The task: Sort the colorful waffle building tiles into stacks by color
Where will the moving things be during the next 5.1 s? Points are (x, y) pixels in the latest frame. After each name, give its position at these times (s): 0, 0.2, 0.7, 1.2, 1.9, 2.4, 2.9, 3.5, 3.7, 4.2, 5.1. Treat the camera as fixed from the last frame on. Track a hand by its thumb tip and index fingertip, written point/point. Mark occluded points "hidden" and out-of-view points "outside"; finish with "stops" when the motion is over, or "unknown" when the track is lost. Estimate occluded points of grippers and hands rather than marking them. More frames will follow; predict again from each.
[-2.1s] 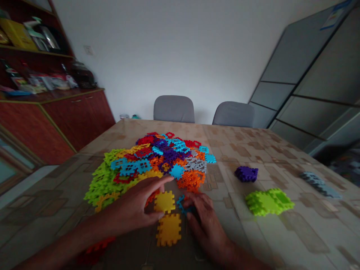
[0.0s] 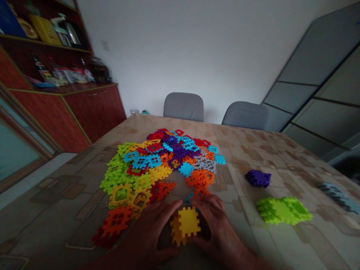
solid yellow square tile: (189, 221) (190, 220) (193, 214) (191, 218) (181, 228) (181, 231) (180, 230) (181, 230) (181, 230) (181, 230) hidden
solid yellow square tile: hidden hidden hidden hidden hidden hidden hidden hidden (148, 180) (140, 173) (182, 227)
left hand: (172, 251)/(179, 204) (174, 248)/(180, 202) (168, 242)/(182, 203) (169, 248)/(177, 201) (169, 247)/(176, 203) (164, 232)/(173, 214) (154, 196)/(161, 182) (146, 186)/(150, 173) (148, 186)/(156, 169) (135, 167)/(142, 148) (163, 227)/(178, 200)
right hand: (196, 234)/(189, 202) (197, 234)/(189, 202) (196, 226)/(192, 195) (194, 232)/(191, 199) (182, 248)/(178, 204) (177, 251)/(175, 222) (178, 253)/(178, 221) (182, 259)/(175, 212) (184, 250)/(177, 211) (184, 252)/(175, 209) (191, 245)/(180, 204)

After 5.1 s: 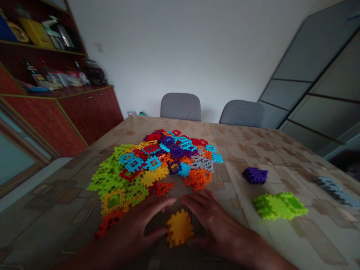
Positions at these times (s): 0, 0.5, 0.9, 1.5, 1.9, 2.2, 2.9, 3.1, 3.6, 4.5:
solid yellow square tile: (179, 227) (179, 230) (179, 229) (179, 229) (179, 229) (178, 229) (181, 236) (181, 237) (181, 238) (191, 236)
left hand: (161, 228)/(175, 201) (164, 247)/(174, 201) (166, 246)/(174, 200) (171, 253)/(176, 212) (172, 252)/(177, 209) (162, 227)/(169, 211) (162, 224)/(171, 222) (168, 247)/(171, 228) (176, 257)/(175, 227) unknown
right hand: (189, 244)/(177, 204) (179, 257)/(166, 210) (178, 257)/(170, 212) (190, 247)/(182, 202) (187, 246)/(179, 203) (178, 260)/(173, 214) (183, 257)/(174, 223) (183, 258)/(173, 223) (183, 263)/(174, 226) (196, 259)/(185, 220)

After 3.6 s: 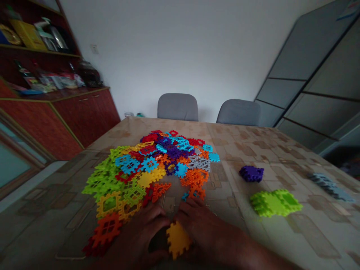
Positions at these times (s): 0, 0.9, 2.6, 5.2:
solid yellow square tile: (178, 238) (184, 236) (295, 202) hidden
right hand: (180, 263)/(171, 226) (193, 259)/(182, 220) (316, 215)/(295, 192) (287, 209)/(267, 180)

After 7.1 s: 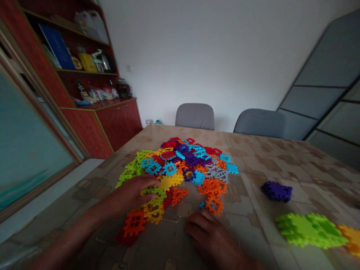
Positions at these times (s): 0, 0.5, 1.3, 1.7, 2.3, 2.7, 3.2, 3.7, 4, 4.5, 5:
yellow arch window tile: (154, 211) (153, 211) (182, 236) (182, 242) (191, 241) (192, 239) (194, 240) (194, 240) (194, 240) (194, 240) hidden
yellow arch window tile: hidden hidden hidden hidden (168, 210) (172, 212) (179, 221) (182, 234) (181, 236) (182, 235) (193, 240)
left hand: (153, 194)/(159, 187) (147, 218)/(157, 205) (170, 215)/(178, 213) unknown
right hand: (191, 237)/(184, 236) (201, 231)/(195, 237) (206, 227)/(195, 228) (187, 250)/(181, 239) (191, 264)/(186, 225) (196, 261)/(194, 233) (196, 258)/(203, 242) (203, 239)/(210, 248) (205, 240)/(212, 255) (207, 244)/(210, 255) (215, 227)/(221, 243)

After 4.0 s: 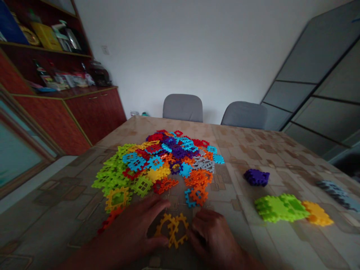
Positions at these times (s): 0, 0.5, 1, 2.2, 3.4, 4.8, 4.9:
yellow arch window tile: (166, 229) (168, 228) (179, 231) (179, 235) hidden hidden hidden
yellow arch window tile: (118, 199) (118, 199) (118, 199) (127, 196) (178, 233) (184, 235) (184, 235)
solid yellow square tile: hidden hidden hidden hidden (156, 175) (160, 183) (161, 186)
left hand: (159, 235)/(169, 207) (155, 238)/(176, 205) (166, 243)/(187, 209) (133, 188)/(132, 189) (158, 196)/(167, 197) (155, 191)/(163, 174) (156, 194)/(165, 176)
right hand: (191, 230)/(197, 243) (193, 232)/(196, 242) (201, 216)/(206, 231) (180, 257)/(173, 218) (187, 243)/(186, 245) (190, 255)/(177, 214) (191, 254)/(178, 214)

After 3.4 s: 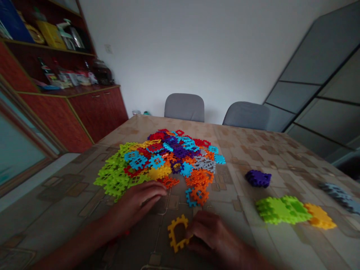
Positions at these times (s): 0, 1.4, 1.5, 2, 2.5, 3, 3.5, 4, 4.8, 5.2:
yellow arch window tile: (179, 232) (184, 235) (184, 235) (184, 235) (191, 237) (195, 242) stops
solid yellow square tile: (157, 174) (161, 182) (162, 185) (164, 192) (167, 220) (166, 231) (166, 231) (166, 231) hidden hidden
solid yellow square tile: hidden (172, 177) (172, 177) (172, 177) (172, 177) (173, 181) (170, 171) (173, 172) (169, 228) (168, 231)
left hand: (159, 195)/(168, 196) (156, 190)/(164, 173) (157, 193)/(166, 175) (158, 201)/(168, 181) (156, 229)/(178, 204) (164, 198)/(174, 183) (168, 177)/(174, 159) (169, 177)/(178, 162) (161, 249)/(177, 207) (160, 230)/(173, 198)
right hand: (187, 242)/(186, 244) (190, 254)/(178, 213) (191, 254)/(178, 213) (192, 261)/(180, 213) (197, 261)/(182, 213) outside/(183, 216) outside/(188, 212) (211, 216)/(200, 209) (210, 219)/(196, 208) (209, 217)/(197, 211)

